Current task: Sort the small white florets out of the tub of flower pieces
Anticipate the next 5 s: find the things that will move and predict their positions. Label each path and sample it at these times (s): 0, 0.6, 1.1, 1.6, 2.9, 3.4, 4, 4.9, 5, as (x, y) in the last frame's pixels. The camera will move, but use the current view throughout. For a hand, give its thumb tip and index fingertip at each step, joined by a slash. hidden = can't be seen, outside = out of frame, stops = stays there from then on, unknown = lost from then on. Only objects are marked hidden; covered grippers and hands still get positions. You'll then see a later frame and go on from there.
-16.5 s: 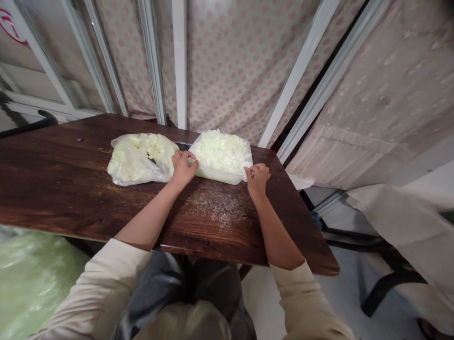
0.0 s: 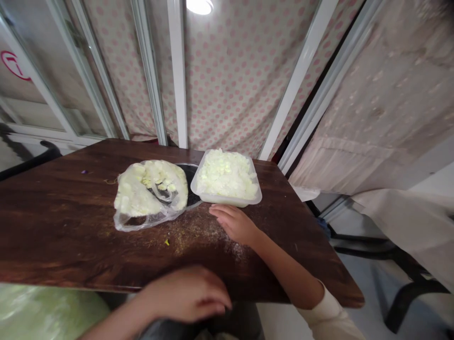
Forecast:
pale yellow-white floret: hidden hidden (165, 180) (246, 167) (245, 166) (239, 168) (237, 167) (243, 170) (242, 169)
left hand: (217, 283)/(223, 291) (163, 191)/(168, 185) (168, 182)/(168, 179) (258, 176)/(247, 176) (252, 170)/(248, 172) (244, 173)/(238, 173) (244, 170)/(237, 173) (246, 174)/(238, 174) (245, 174)/(238, 174)
right hand: (219, 221)/(207, 215) (256, 204)/(247, 201) (252, 206)/(243, 203) (252, 163)/(250, 171) (252, 159)/(249, 170) (244, 163)/(245, 172) (244, 164)/(246, 175) stops

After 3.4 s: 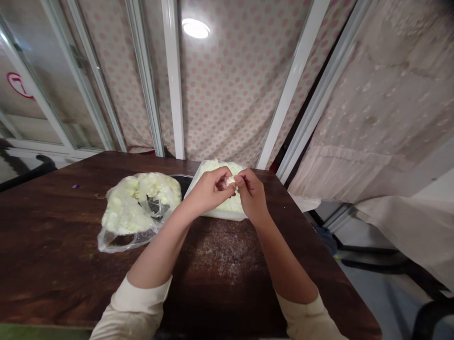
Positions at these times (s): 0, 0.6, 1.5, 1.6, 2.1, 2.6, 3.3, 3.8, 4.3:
left hand: (237, 187)/(230, 187) (237, 184)/(229, 187) (240, 187)/(231, 188) (239, 188)/(231, 188) (240, 182)/(235, 187) (241, 174)/(232, 186) (235, 174)/(233, 185) (234, 182)/(232, 188) (230, 184)/(229, 192)
right hand: (236, 177)/(238, 186) (237, 177)/(240, 189) (239, 177)/(241, 190) (237, 177)/(240, 189) (242, 175)/(243, 190) (242, 172)/(241, 184) (236, 173)/(230, 180) (237, 175)/(235, 182) (239, 175)/(240, 192)

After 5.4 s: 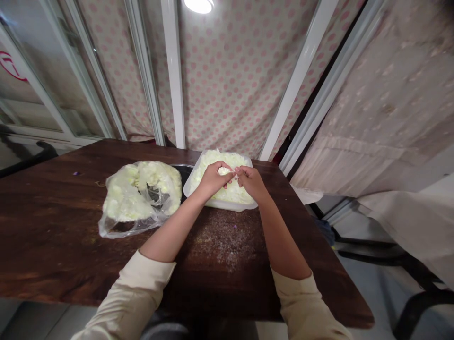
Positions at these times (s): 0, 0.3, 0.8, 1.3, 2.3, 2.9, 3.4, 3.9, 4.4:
pale yellow-white floret: (224, 171) (222, 169) (224, 170) (230, 173) (226, 160) (226, 170) (229, 178) (228, 168) (229, 168)
left hand: (235, 172)/(231, 171) (233, 173)/(230, 170) (238, 170)/(234, 173) (247, 174)/(242, 175) (242, 154)/(237, 154) (234, 154)/(236, 169) (241, 160)/(238, 181) (244, 165)/(240, 175) (246, 166)/(242, 174)
right hand: (235, 167)/(236, 180) (237, 166)/(240, 174) (240, 170)/(243, 176) (247, 163)/(249, 158) (252, 160)/(251, 170) (252, 159)/(253, 161) (236, 168)/(237, 172) (247, 159)/(244, 171) (248, 159)/(245, 170)

